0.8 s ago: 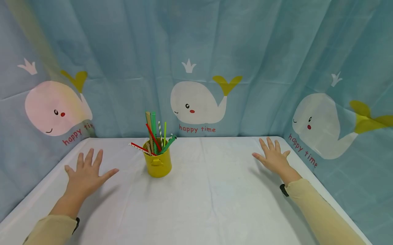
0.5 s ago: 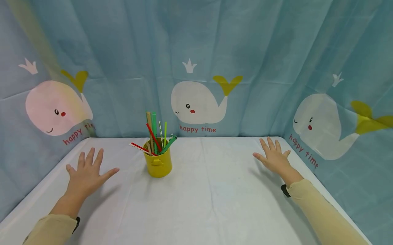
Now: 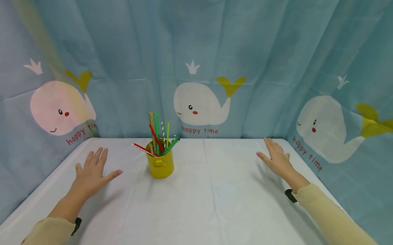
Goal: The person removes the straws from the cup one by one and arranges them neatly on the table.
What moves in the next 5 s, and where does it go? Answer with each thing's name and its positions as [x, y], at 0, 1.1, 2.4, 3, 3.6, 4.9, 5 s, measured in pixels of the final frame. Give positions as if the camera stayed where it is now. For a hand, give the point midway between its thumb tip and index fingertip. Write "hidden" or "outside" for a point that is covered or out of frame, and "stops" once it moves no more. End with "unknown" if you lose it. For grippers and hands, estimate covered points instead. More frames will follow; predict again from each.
green and white striped straw: [171, 142] [171, 142] [171, 144] [170, 145] [173, 142] [198, 132] [196, 133]
left hand: [108, 160] [144, 151] [153, 147] stops
right hand: [259, 146] [214, 147] [164, 147] [162, 148] [169, 138] [190, 118] [190, 120]

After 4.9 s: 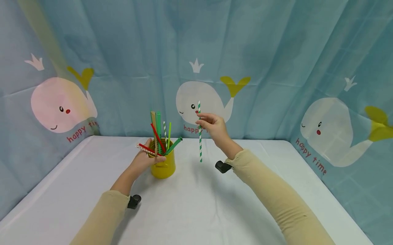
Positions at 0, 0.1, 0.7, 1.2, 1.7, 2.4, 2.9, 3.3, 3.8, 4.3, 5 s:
green and white striped straw: [200, 132] [199, 133] [198, 145] [198, 152] [198, 155] [195, 158] [196, 159] [198, 156] [199, 154] [199, 157] [202, 158]
right hand: [193, 118] [193, 120] [192, 134] [191, 141] [192, 146] [192, 149] [188, 159] [190, 158] [190, 157] [190, 156] [187, 140]

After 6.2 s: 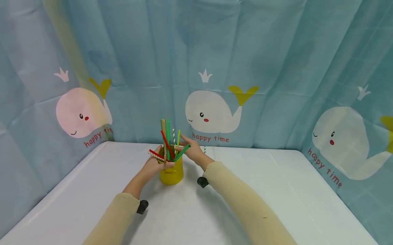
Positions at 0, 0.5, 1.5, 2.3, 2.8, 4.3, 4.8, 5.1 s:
lime green straw: [177, 146] [177, 147] [180, 145] [186, 139] [195, 133] [212, 147] [214, 156] [213, 159]
right hand: [173, 140] [171, 141] [175, 137] [183, 127] [195, 122] [208, 135] [209, 144] [206, 148]

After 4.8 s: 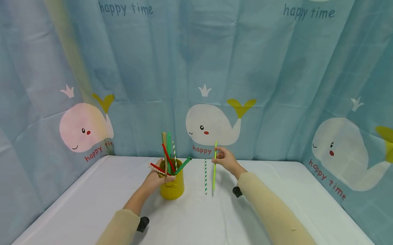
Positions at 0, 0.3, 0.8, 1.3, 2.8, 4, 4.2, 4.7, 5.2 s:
right hand: [209, 155] [207, 160] [208, 165] [208, 168] [206, 176] [207, 174] [207, 174] [209, 172] [210, 163]

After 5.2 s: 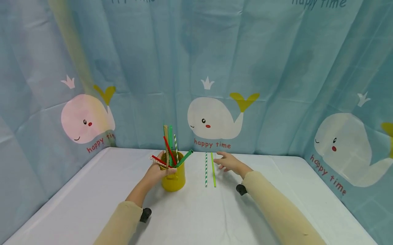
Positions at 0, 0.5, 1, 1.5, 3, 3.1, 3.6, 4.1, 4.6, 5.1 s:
olive green and white striped straw: [176, 150] [176, 150] [176, 150] [176, 147] [187, 149] [189, 147] [197, 139] [209, 137] [214, 147] [220, 153]
right hand: [212, 157] [196, 151] [180, 148] [173, 143] [185, 135] [187, 134] [199, 123] [209, 122] [212, 132] [215, 142]

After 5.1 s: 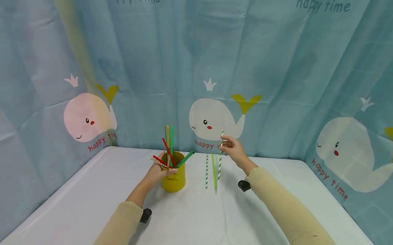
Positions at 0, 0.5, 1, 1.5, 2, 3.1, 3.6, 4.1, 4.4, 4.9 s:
olive green and white striped straw: [221, 154] [222, 163] [223, 169] [221, 174] stops
right hand: [216, 143] [219, 150] [217, 156] [216, 160] [216, 162] [213, 170] [215, 168] [215, 165] [213, 160] [193, 155]

